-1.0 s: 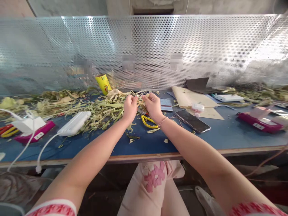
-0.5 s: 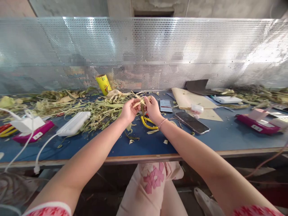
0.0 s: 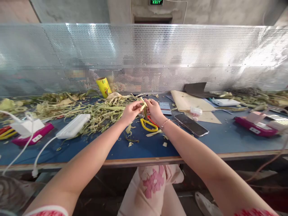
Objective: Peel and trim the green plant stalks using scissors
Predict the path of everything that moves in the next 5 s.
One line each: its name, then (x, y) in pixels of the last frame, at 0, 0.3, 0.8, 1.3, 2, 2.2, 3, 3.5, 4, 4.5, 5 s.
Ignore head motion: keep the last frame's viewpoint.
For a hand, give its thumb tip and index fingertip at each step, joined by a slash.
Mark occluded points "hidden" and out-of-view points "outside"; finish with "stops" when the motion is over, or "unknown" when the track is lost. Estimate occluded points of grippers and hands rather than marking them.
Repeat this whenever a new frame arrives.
short green plant stalk: (144, 106) (142, 104) (136, 106) (138, 109) (138, 110) (139, 109) (140, 105) (139, 106) (142, 111) (141, 106) (142, 104)
left hand: (144, 109)/(145, 103) (143, 106)/(143, 102) (134, 102)/(135, 104) (138, 104)/(139, 109) (142, 109)/(142, 112) (144, 111)/(146, 109) (144, 108)/(144, 111) (140, 106)/(140, 108) (144, 109)/(140, 112) (140, 108)/(140, 109) (140, 106)/(139, 106)
right hand: (144, 98)/(148, 104) (143, 99)/(146, 104) (139, 107)/(139, 106) (139, 110)/(138, 100) (137, 115)/(137, 107) (138, 110)/(139, 108) (142, 104)/(143, 106) (142, 107)/(140, 105) (141, 115)/(138, 110) (141, 110)/(142, 108) (141, 105)/(142, 104)

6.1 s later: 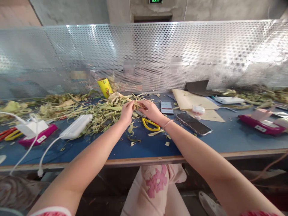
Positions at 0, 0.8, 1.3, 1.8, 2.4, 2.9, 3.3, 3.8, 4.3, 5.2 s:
short green plant stalk: (136, 105) (140, 102) (138, 107) (137, 106) (136, 106) (139, 106) (145, 104) (143, 105) (139, 108) (141, 112)
left hand: (135, 100)/(136, 105) (139, 101)/(140, 98) (138, 100)/(136, 101) (138, 99)/(137, 101) (136, 99)/(134, 101) (136, 99)/(136, 97) (141, 101)/(141, 99) (138, 99)/(138, 103) stops
right hand: (140, 110)/(136, 103) (143, 102)/(143, 104) (142, 103)/(142, 105) (141, 104)/(142, 105) (140, 105)/(140, 106) (142, 103)/(142, 105) (144, 102)/(145, 104) (143, 102)/(143, 103) (143, 105)/(139, 105) (142, 108)/(136, 107)

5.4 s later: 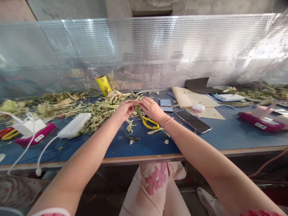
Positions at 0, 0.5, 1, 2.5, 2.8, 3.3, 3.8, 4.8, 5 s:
short green plant stalk: (139, 110) (136, 110) (139, 103) (140, 101) (139, 101) (136, 102) (140, 104) stops
left hand: (137, 103)/(135, 102) (137, 105)/(139, 103) (138, 106)/(136, 103) (142, 103)/(141, 99) (138, 101)/(137, 100) (137, 100)/(135, 101) (141, 103)/(141, 100) (137, 108)/(141, 103) (140, 108)/(143, 104)
right hand: (140, 105)/(135, 104) (138, 106)/(138, 105) (138, 102)/(142, 107) (140, 100)/(141, 103) (141, 102)/(139, 102) (140, 105)/(139, 104) (141, 101)/(140, 101) (140, 106)/(139, 102) (140, 104)/(143, 104)

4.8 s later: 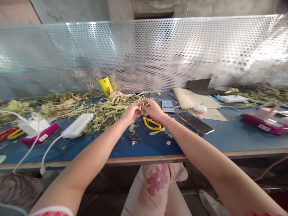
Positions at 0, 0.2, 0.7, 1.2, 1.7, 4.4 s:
short green plant stalk: (142, 107) (142, 107) (131, 104) (120, 103) (117, 102) hidden
left hand: (140, 109)/(144, 104) (142, 109)/(145, 105) (128, 97)/(130, 100) (117, 97)/(119, 100) (115, 98)/(116, 99) (120, 94)/(119, 89)
right hand: (143, 107)/(141, 103) (143, 105)/(145, 105) (144, 106)/(142, 101) (140, 118)/(138, 115) (136, 120)/(135, 114) (145, 106)/(140, 112)

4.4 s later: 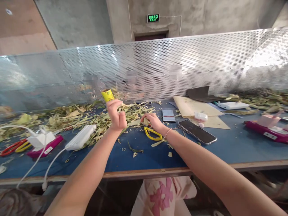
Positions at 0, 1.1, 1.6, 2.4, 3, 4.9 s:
scissors with yellow and red handles: (151, 131) (151, 131) (151, 131) (151, 131) (151, 131) (147, 122)
long pale green plant stalk: (145, 122) (138, 129) (140, 128) (143, 130) (144, 131) (127, 118)
left hand: (122, 107)/(121, 102) (139, 116)/(133, 117) (140, 117)/(137, 115) (142, 121)/(139, 119) (144, 122)/(141, 119) (124, 111)/(124, 115)
right hand: (145, 117)/(142, 123) (136, 127)/(140, 127) (136, 125)/(142, 126) (141, 118)/(140, 118) (140, 120)/(142, 120) (145, 123)/(146, 119)

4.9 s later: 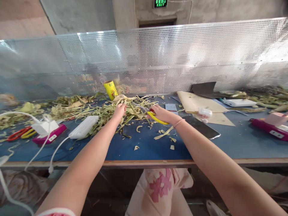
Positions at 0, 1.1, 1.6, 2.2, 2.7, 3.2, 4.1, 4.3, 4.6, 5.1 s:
scissors with yellow and red handles: (150, 114) (147, 114) (147, 114) (149, 114) (152, 114) (156, 118) stops
long pale green plant stalk: (129, 110) (130, 110) (131, 110) (132, 110) (132, 111) (137, 111) (139, 107) (142, 103) (145, 98) (148, 114)
right hand: (148, 115)/(149, 112) (144, 117)/(149, 114) (143, 117)/(148, 114) (143, 115)/(150, 117) (151, 114)/(154, 114) (144, 110)/(145, 110) (150, 103)/(151, 107) (162, 97)/(163, 100) (181, 95)/(178, 99) (153, 102)/(156, 103)

